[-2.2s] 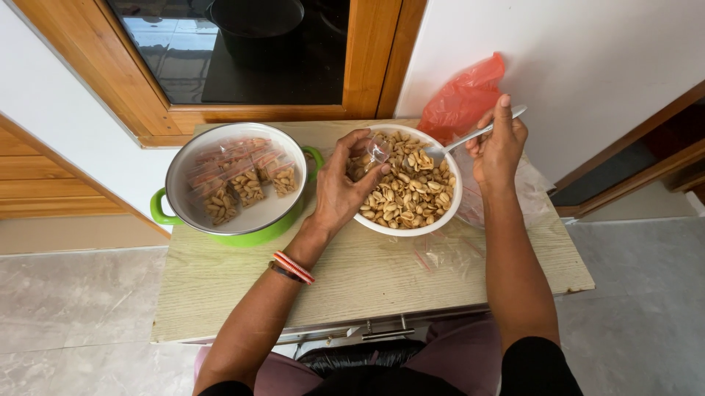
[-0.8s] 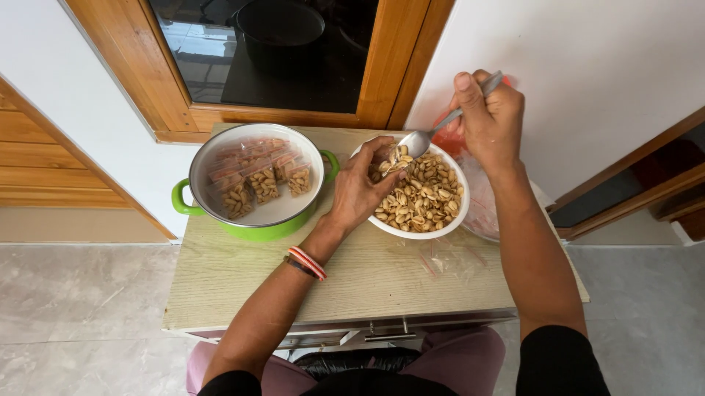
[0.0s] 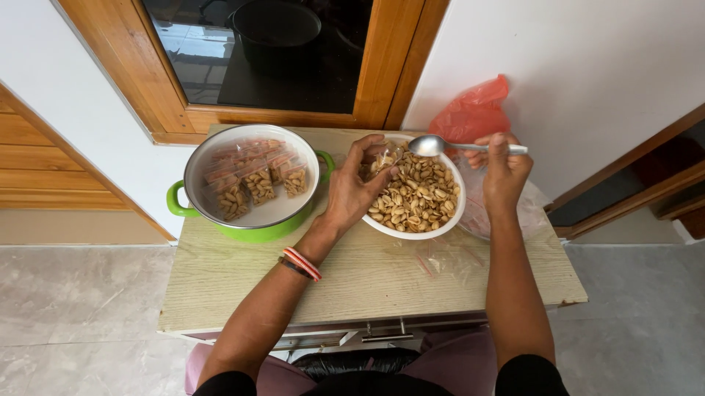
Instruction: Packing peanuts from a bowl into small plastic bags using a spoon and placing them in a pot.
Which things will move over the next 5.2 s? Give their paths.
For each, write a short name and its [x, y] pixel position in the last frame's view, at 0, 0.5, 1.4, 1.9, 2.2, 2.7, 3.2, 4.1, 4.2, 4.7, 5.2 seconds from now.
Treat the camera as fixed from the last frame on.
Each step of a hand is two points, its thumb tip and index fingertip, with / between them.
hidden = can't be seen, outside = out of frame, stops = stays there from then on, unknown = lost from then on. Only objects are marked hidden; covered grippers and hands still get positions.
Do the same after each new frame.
metal spoon: [465, 146] [444, 155] [434, 175] [432, 175] [433, 174] hidden hidden hidden hidden hidden hidden
small clear zip bag: [382, 160] [373, 154] [368, 154] [370, 161] [369, 163] [378, 170] [381, 169] [381, 169] [380, 169] [374, 163] [376, 163]
left hand: [397, 170]/[382, 136] [378, 155]/[375, 129] [365, 149]/[368, 125] [353, 141]/[368, 127] [346, 140]/[372, 130] [358, 145]/[378, 136] [367, 146]/[383, 139] [371, 148]/[385, 142] [371, 149]/[385, 141] [347, 138]/[372, 132] [361, 144]/[374, 130]
right hand: [500, 133]/[478, 144] [450, 157]/[443, 152] [438, 183]/[434, 180] [441, 169]/[437, 161] [440, 156]/[432, 148] [376, 186]/[379, 167] [380, 186]/[382, 172] [383, 186]/[387, 174] [387, 182]/[390, 173] [397, 160]/[396, 152] [380, 160]/[385, 154]

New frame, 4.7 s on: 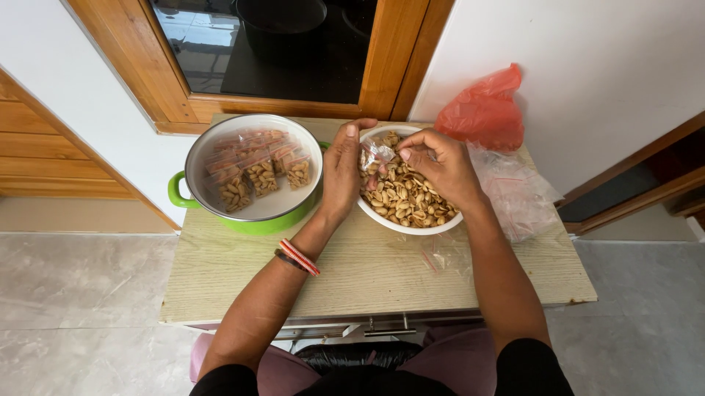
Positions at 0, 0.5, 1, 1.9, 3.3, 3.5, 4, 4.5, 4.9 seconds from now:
small clear zip bag: [377, 155] [379, 155] [397, 142] [391, 131] [395, 136] [396, 137] [395, 148] [395, 155] [395, 157]
left hand: [349, 128]/[375, 122] [363, 135]/[377, 120] [402, 155]/[396, 130] [396, 151]/[386, 120] [393, 150]/[384, 124] [394, 152]/[386, 123] [393, 147]/[389, 131] [392, 145]/[392, 137] [390, 146]/[390, 140]
right hand: [401, 152]/[400, 144] [383, 152]/[389, 146] [409, 131]/[415, 125] [396, 158]/[402, 122] [402, 147]/[402, 133] [402, 150]/[404, 134] [404, 144]/[406, 132] [403, 146]/[404, 142] [404, 146]/[404, 144]

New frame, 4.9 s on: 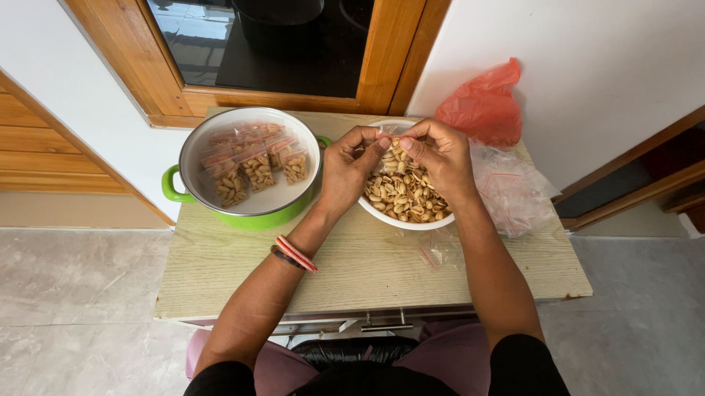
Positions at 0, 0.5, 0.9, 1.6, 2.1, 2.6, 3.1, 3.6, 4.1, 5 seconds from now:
left hand: [387, 140]/[388, 134] [387, 138]/[385, 131] [384, 135]/[383, 128] [388, 137]/[385, 131] [387, 137]/[386, 133] [389, 141]/[387, 135] [387, 138]/[384, 133] [387, 136]/[385, 131] [390, 143]/[378, 122] [389, 139]/[377, 119]
right hand: [402, 140]/[402, 138] [391, 151]/[395, 129] [384, 165]/[391, 122] [382, 163]/[389, 120] [389, 153]/[393, 123] [396, 143]/[394, 136] [386, 161]/[389, 126] [383, 167]/[391, 115] [383, 166]/[389, 118] [392, 155]/[395, 145]

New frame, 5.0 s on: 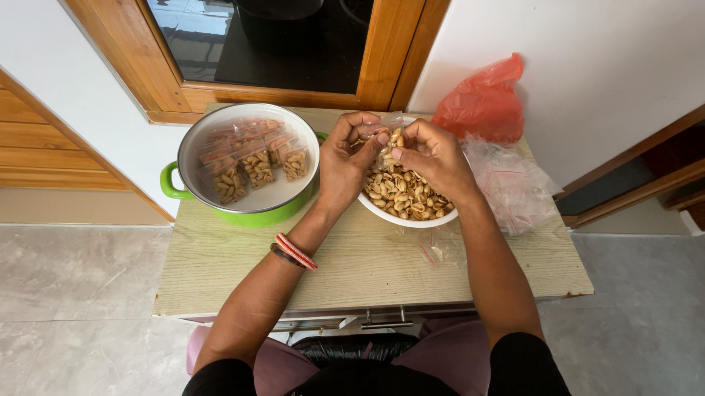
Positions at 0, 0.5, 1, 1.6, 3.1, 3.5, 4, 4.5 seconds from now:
small clear zip bag: [390, 143] [389, 141] [389, 140] [391, 138] [248, 159] [249, 156] [255, 168] [255, 168]
left hand: [390, 136]/[378, 116] [388, 135]/[378, 117] [383, 131]/[373, 113] [386, 135]/[376, 115] [242, 160]/[251, 150] [231, 160]/[249, 147] [236, 138]/[243, 124] [350, 162]/[360, 155]
right hand: [393, 152]/[396, 142] [396, 149]/[399, 144] [387, 164]/[392, 153] [389, 159]/[393, 149] [527, 221]/[522, 216] [526, 225]/[521, 220] [530, 230]/[522, 224] [552, 231]/[543, 226]

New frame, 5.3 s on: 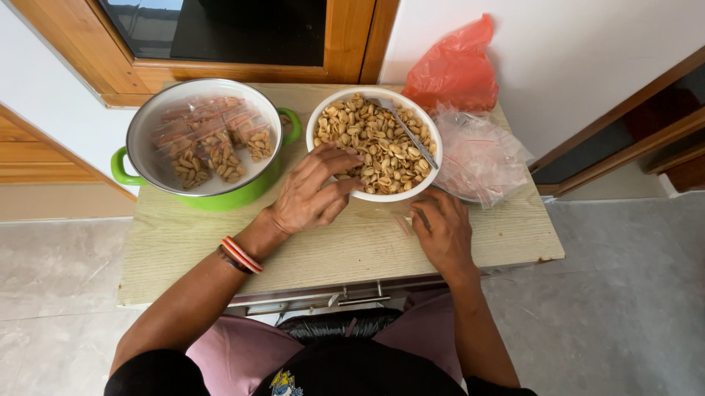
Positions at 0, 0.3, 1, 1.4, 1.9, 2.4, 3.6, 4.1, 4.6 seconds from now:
small clear zip bag: [432, 217] [432, 215] [370, 104] [373, 93] [362, 81] [374, 89] [377, 96] [369, 112] [365, 98]
left hand: [348, 186]/[366, 184] [353, 181]/[366, 174] [362, 111]/[369, 62] [360, 96]/[365, 60] [350, 87]/[349, 54] [358, 86]/[366, 65] [386, 117]/[386, 67] [388, 122]/[391, 73] [386, 114]/[384, 74]
right hand: [414, 214]/[415, 208] [435, 215]/[439, 210] [397, 103]/[394, 100] [404, 85]/[401, 91] [417, 47]/[411, 41] [398, 82]/[390, 58] [395, 82]/[392, 67] [390, 111]/[371, 107] [381, 106]/[376, 106]

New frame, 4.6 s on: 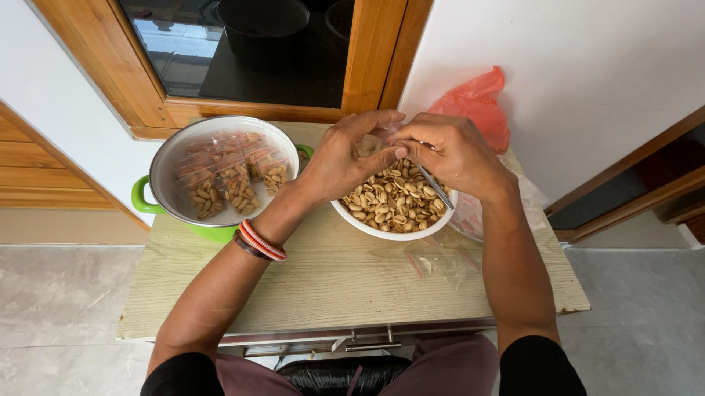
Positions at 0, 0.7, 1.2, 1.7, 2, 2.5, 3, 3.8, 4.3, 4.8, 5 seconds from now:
metal spoon: [430, 179] [430, 179] [430, 179] [430, 179] [430, 179] [430, 179] [422, 147] [399, 139] [419, 131] [400, 138] [406, 140]
small clear zip bag: [381, 136] [387, 130] [383, 124] [383, 130] [381, 131] [360, 104] [354, 101] [360, 106] [364, 108] stops
left hand: [401, 152]/[401, 114] [381, 122]/[382, 120] [391, 145]/[390, 86] [396, 148]/[394, 90] [391, 147]/[390, 90] [380, 124]/[362, 64] [371, 119]/[357, 61] [380, 124]/[366, 66] [382, 127]/[371, 72] stops
right hand: [397, 144]/[392, 144] [400, 138]/[397, 143] [382, 130]/[382, 135] [395, 114]/[386, 135] [394, 114]/[383, 125] [425, 164]/[430, 163] [439, 163]/[437, 173] [426, 141]/[406, 133] [451, 132]/[434, 126] [423, 146]/[403, 135] [436, 143]/[412, 138]

